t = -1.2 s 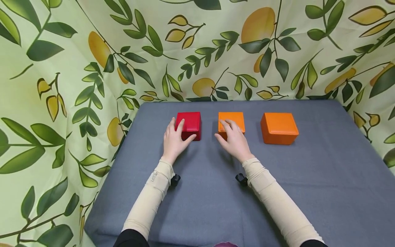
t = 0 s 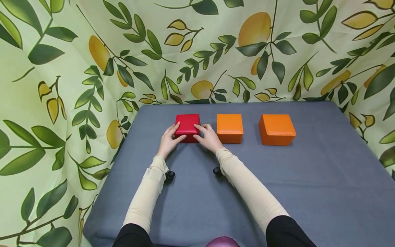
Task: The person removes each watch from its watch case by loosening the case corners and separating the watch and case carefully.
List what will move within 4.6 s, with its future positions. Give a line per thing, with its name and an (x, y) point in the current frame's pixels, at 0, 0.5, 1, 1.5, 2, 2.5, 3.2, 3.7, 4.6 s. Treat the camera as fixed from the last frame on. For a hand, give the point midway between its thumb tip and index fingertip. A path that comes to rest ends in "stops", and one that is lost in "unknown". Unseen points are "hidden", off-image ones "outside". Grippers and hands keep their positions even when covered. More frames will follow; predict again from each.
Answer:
right hand: (196, 130) (195, 132) (194, 131) (194, 133) (193, 133) (193, 129) (193, 131) (192, 129) (197, 117)

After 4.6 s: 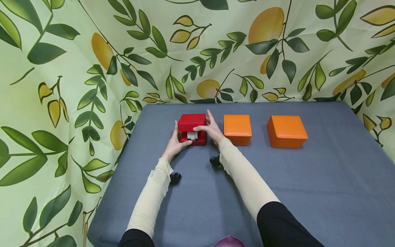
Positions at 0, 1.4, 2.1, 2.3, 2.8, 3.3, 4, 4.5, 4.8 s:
red watch box: (192, 129) (193, 124) stops
left hand: (185, 131) (186, 131) (190, 134) (190, 133) (191, 131) stops
right hand: (203, 118) (203, 118) (198, 128) stops

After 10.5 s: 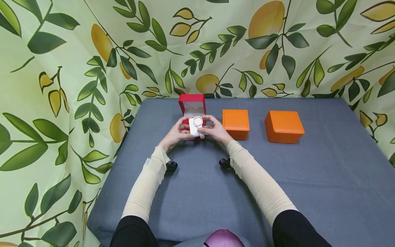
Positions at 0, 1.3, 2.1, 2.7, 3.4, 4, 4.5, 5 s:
pink strap watch: (198, 123) (202, 124) (205, 131) (207, 135) (207, 140) stops
left hand: (194, 128) (191, 128) (188, 122) stops
right hand: (201, 124) (202, 119) (207, 126) (210, 131) (211, 134) stops

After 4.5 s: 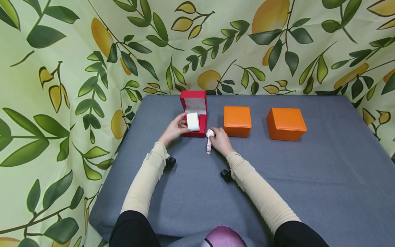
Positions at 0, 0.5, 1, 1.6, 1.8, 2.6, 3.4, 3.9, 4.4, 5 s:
left hand: (191, 121) (191, 120) (192, 122) (194, 121) (194, 121) (207, 115) (233, 119) (238, 122) stops
right hand: (213, 132) (213, 133) (212, 133) (212, 132) (211, 131) (220, 125) (242, 122) (243, 124) stops

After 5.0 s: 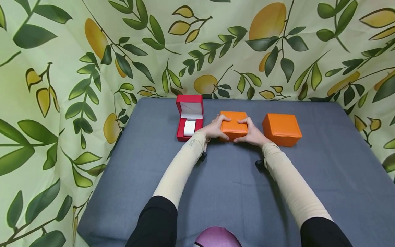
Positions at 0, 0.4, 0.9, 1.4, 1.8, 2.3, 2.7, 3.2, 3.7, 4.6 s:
left hand: (232, 129) (231, 130) (231, 130) (231, 130) (229, 125) stops
right hand: (239, 131) (240, 132) (240, 131) (240, 130) (241, 123) (247, 112) (248, 110) (249, 106) (253, 106) (247, 120)

